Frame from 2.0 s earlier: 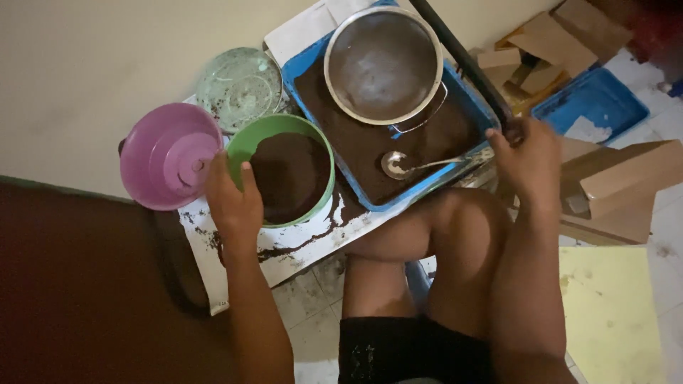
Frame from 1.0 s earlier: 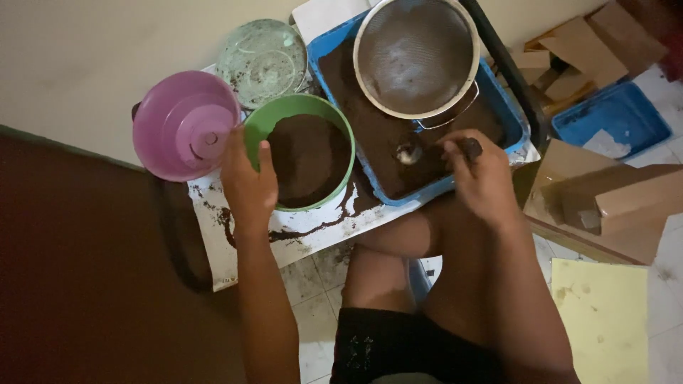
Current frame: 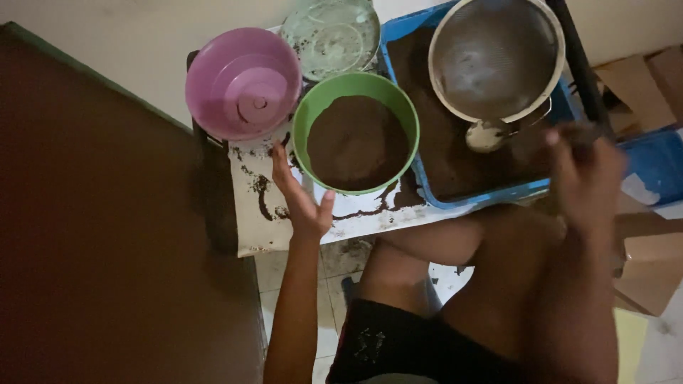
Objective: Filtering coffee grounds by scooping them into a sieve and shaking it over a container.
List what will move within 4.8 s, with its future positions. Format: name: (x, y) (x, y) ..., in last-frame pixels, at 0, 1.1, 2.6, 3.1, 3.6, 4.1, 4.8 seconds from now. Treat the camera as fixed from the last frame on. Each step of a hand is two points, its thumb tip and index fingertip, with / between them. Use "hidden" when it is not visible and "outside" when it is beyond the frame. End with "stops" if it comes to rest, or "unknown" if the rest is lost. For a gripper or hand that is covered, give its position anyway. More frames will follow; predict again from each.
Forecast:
green plastic bowl: (355, 133) (353, 147) (350, 147) (351, 150) (353, 149) (344, 141) (341, 139)
round metal mesh sieve: (496, 60) (496, 60) (496, 60) (496, 60) (496, 60) (496, 60) (483, 63)
metal ladle with dark handle: (523, 132) (520, 125) (517, 124) (531, 125) (532, 129) (596, 118) (620, 124)
left hand: (331, 188)/(283, 152) (360, 208)/(319, 191) (357, 208)/(313, 193) (361, 208)/(316, 194) (363, 206)/(317, 193) (355, 201)/(309, 177) (496, 129)/(496, 131)
right hand: (553, 139)/(557, 133) (569, 92)/(563, 97) (558, 100)/(560, 120) (610, 105)/(585, 107) (612, 103)/(579, 111) (675, 100)/(651, 111) outside/(677, 125)

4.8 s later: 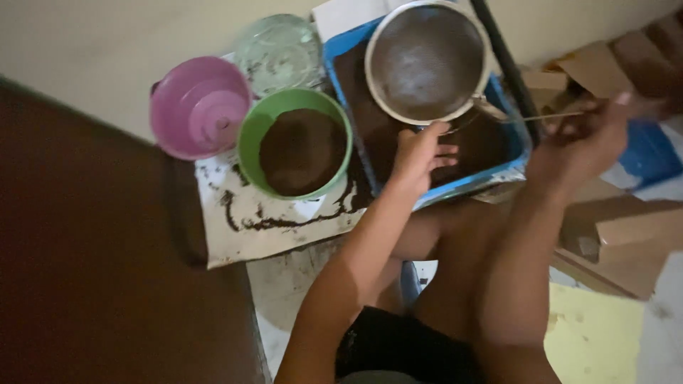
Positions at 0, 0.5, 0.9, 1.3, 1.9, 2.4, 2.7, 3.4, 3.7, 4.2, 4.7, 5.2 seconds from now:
round metal mesh sieve: (428, 64) (427, 55) (423, 35) (386, 63) (457, 67) (450, 70) (399, 88) (289, 135) stops
metal ladle with dark handle: (546, 116) (538, 116) (548, 115) (537, 113) (535, 113) (535, 113) (514, 110) (459, 103) (476, 91) (494, 83) (472, 88) (465, 90)
left hand: (442, 126)/(446, 129) (438, 91)/(444, 103) (410, 82)/(420, 81) (324, 125)/(332, 126) (396, 116)/(405, 118) (386, 116)/(393, 118) (330, 137)/(334, 137) (251, 174)/(254, 190) (248, 174)/(258, 193) (230, 201)/(233, 200) (240, 206)/(230, 197) (242, 204)/(232, 197)
right hand: (632, 104)/(596, 115) (620, 109)/(594, 102) (620, 110)/(596, 112) (592, 104)/(569, 107) (573, 106)/(568, 103) (578, 105)/(566, 109) (557, 102)/(546, 108) (478, 108)/(467, 103) (507, 94)/(495, 93) (526, 90)/(512, 86) (493, 102)/(485, 94) (495, 100)/(487, 96)

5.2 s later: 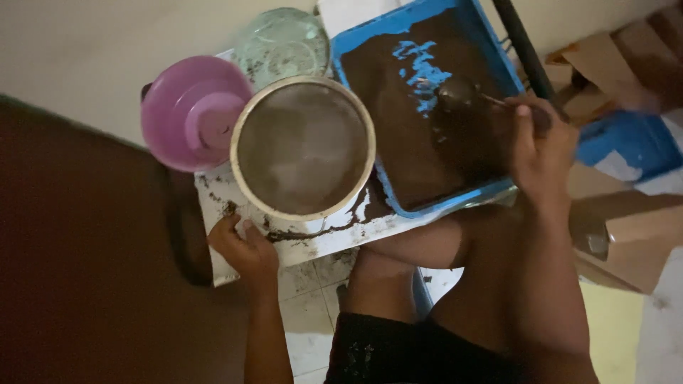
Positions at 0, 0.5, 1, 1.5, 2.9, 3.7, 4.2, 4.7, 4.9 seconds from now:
metal ladle with dark handle: (487, 98) (389, 101) (476, 104) (459, 119) (463, 119) (474, 99) (451, 119) (405, 93) (447, 82)
right hand: (521, 109)/(511, 104) (427, 135)/(420, 117) (505, 108)/(499, 100) (478, 116)/(467, 117) (491, 114)/(482, 114) (507, 104)/(501, 94) (472, 118)/(463, 116) (441, 135)/(438, 112) (478, 115)/(475, 96)

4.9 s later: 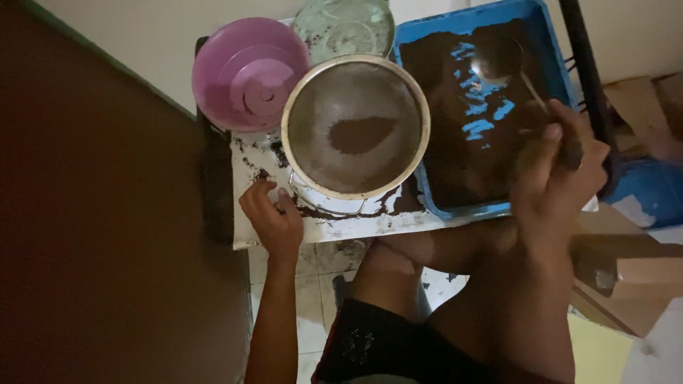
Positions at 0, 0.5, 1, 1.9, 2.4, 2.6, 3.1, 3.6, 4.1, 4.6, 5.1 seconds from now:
metal ladle with dark handle: (526, 85) (507, 120) (518, 122) (541, 133) (547, 136) (528, 119) (551, 134) (523, 147) (542, 114) (545, 129) (521, 147)
right hand: (552, 125)/(551, 106) (519, 134)/(518, 126) (546, 131)/(536, 126) (562, 125)/(551, 132) (582, 137)/(576, 138) (557, 150)/(558, 134) (581, 141)/(577, 135) (546, 145)/(544, 143) (567, 145)/(562, 140) (576, 145)/(578, 134) (544, 144)/(538, 141)

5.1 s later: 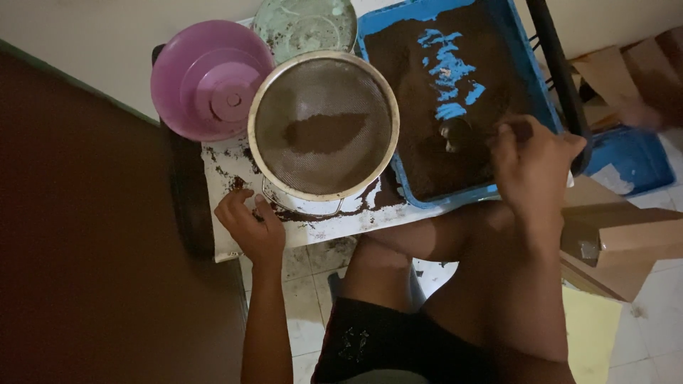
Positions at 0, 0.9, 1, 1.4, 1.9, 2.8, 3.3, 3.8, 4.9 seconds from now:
metal ladle with dark handle: (485, 132) (505, 97) (506, 110) (485, 131) (510, 132) (494, 128) (496, 139) (487, 87) (488, 133)
right hand: (505, 128)/(500, 125) (529, 117)/(528, 103) (529, 121)/(525, 108) (504, 135)/(498, 124) (540, 128)/(537, 125) (505, 136)/(505, 123) (517, 133)/(516, 130) (518, 138)/(520, 114) (517, 132)/(506, 128)

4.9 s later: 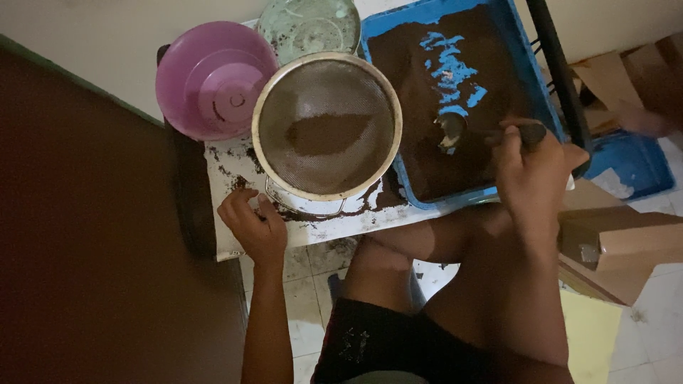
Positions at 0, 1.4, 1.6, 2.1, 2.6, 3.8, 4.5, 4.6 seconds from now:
metal ladle with dark handle: (487, 132) (477, 128) (482, 127) (490, 107) (492, 103) (453, 102) (471, 120) (474, 123)
right hand: (514, 131)/(504, 127) (497, 135)/(495, 129) (502, 131)/(498, 123) (516, 127)/(508, 114) (511, 120)/(510, 103) (481, 142)/(479, 118) (490, 122)/(483, 118) (487, 125)/(490, 122)

